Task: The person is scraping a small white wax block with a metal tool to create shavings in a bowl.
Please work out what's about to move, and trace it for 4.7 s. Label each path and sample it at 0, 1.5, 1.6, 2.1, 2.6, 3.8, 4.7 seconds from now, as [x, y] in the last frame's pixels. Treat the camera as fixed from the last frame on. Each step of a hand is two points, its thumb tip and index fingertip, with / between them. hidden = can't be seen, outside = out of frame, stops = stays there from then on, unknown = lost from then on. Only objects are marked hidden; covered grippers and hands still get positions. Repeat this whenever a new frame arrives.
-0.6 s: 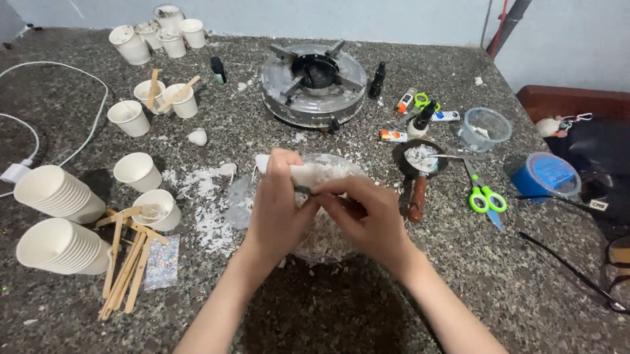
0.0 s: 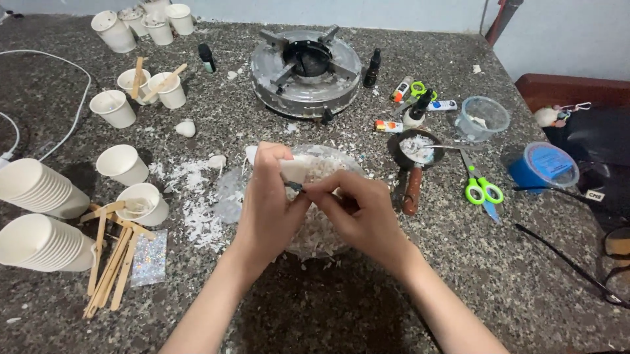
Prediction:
small metal scraping blade: [295, 186] [296, 186] [297, 189] [296, 189] [297, 189] [301, 188] [313, 175]
left hand: [314, 184]/[291, 169] [308, 185]/[291, 160] [306, 187]/[290, 161] [306, 190]/[293, 162] [307, 189]/[294, 164] [310, 188]/[296, 163] [301, 186]/[294, 165]
right hand: [312, 188]/[308, 191] [313, 196]/[308, 192] [313, 195]/[306, 194] [313, 195]/[306, 193] [314, 195]/[308, 196] [316, 188]/[309, 191] [330, 183]/[323, 179]

